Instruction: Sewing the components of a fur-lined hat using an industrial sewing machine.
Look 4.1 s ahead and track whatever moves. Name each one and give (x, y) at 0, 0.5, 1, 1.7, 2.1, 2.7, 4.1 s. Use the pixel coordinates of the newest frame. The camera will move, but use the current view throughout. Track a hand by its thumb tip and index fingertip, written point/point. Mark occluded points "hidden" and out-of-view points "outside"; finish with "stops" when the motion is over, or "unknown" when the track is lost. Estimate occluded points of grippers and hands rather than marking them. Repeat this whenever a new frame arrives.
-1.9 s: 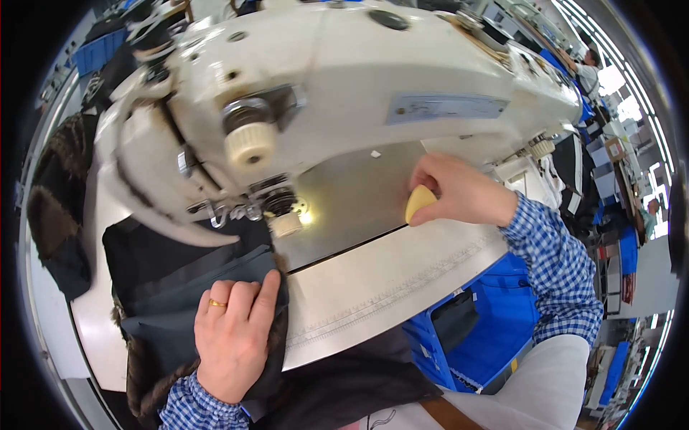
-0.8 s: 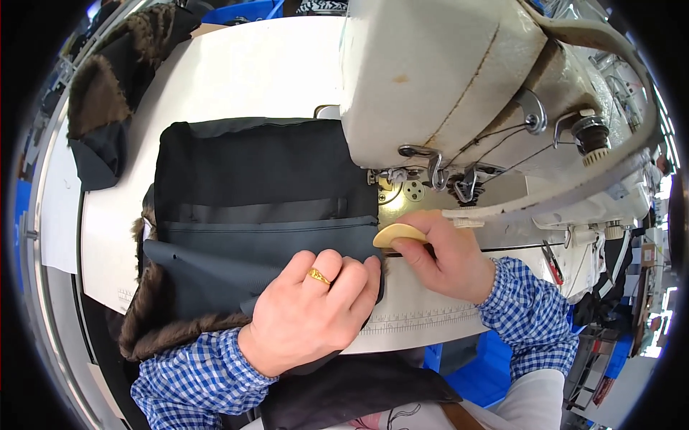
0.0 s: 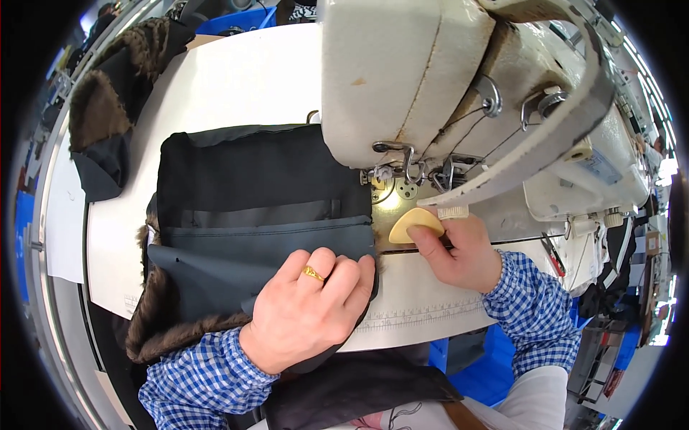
yellow triangular tailor's chalk: (416, 226) (509, 201) (520, 207) stops
dark fur-lined hat piece: (256, 236) (249, 237) (241, 238) (231, 247) (230, 253) (233, 250) (272, 238)
left hand: (342, 299)/(364, 262) (335, 287)/(356, 255) (323, 274)/(345, 228) (334, 235)/(331, 221) (337, 233)/(327, 220) (341, 241)/(340, 226) (317, 152)/(329, 130)
right hand: (407, 238)/(422, 222) (521, 226)/(516, 196) (395, 313)/(377, 285) (371, 297)/(362, 270) (365, 303)/(360, 276) (366, 297)/(361, 271) (379, 263)/(360, 240)

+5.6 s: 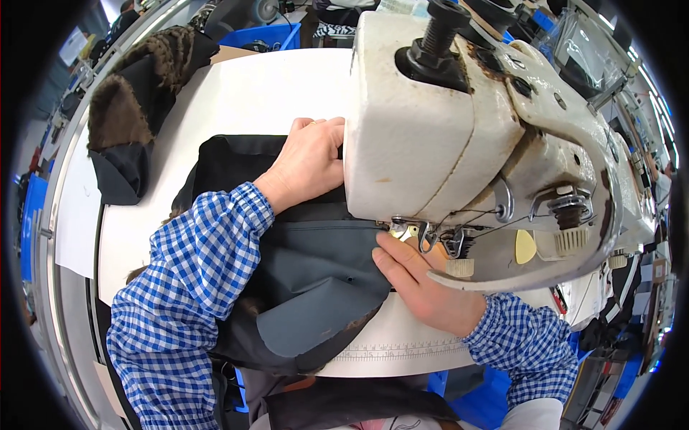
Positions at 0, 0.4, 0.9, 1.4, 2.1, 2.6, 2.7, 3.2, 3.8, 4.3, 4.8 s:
dark fur-lined hat piece: (293, 247) (296, 243) (284, 244) (256, 238) (240, 260) (229, 251) (230, 254) (222, 276) (214, 260) (239, 231) (235, 242)
left hand: (361, 163)/(364, 155) (364, 159)/(364, 151) (339, 146)/(338, 131) (341, 286)/(346, 265) (343, 271)/(350, 230) (316, 278)/(358, 244) (315, 280)/(363, 239) (314, 279)/(348, 242) (322, 277)/(364, 241) (333, 275)/(361, 247) (338, 263)/(361, 239)
right hand: (401, 277)/(382, 250) (400, 272)/(383, 244) (400, 273)/(374, 245) (398, 279)/(385, 250) (389, 270)/(383, 247) (384, 306)/(368, 280) (383, 301)/(372, 275) (383, 279)/(378, 254) (373, 311)/(369, 292) (377, 309)/(369, 290) (378, 303)/(381, 286)

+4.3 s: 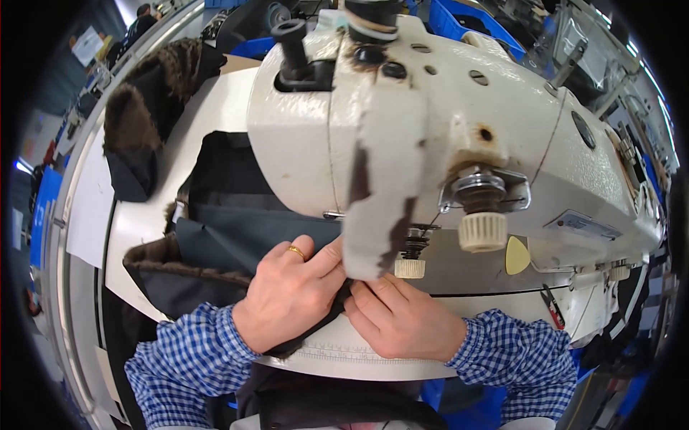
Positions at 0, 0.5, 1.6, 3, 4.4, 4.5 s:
dark fur-lined hat piece: (237, 234) (231, 243) (286, 340) (227, 255) (232, 249) (233, 249)
left hand: (325, 280)/(352, 253) (329, 268)/(351, 245) (292, 277)/(318, 246) (330, 272)/(345, 252) (323, 259)/(345, 233) (322, 258)/(345, 232)
right hand: (367, 316)/(359, 296) (368, 309)/(370, 292) (370, 290)/(362, 264) (369, 312)/(357, 292) (361, 303)/(359, 285) (360, 303)/(362, 288)

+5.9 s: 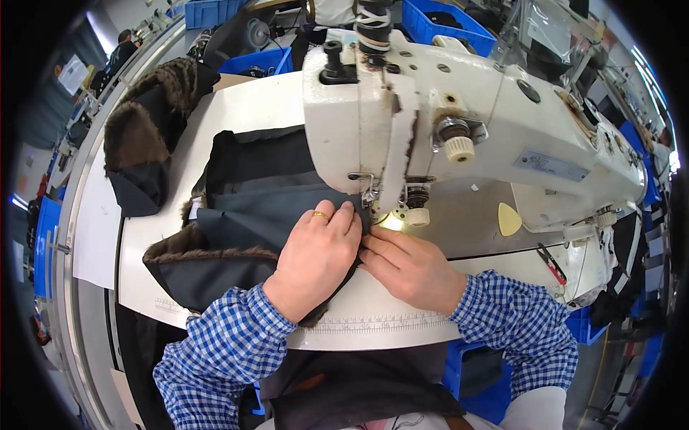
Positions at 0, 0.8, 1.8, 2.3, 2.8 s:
dark fur-lined hat piece: (258, 220) (269, 219) (302, 199) (353, 252) (439, 337)
left hand: (348, 240)/(354, 214) (356, 242)/(356, 229) (284, 276)/(268, 260) (332, 352)/(316, 358) (373, 405)/(400, 397)
right hand: (378, 272)/(365, 250) (382, 270)/(373, 250) (319, 261)/(313, 244) (298, 297)/(270, 251) (448, 373)/(442, 336)

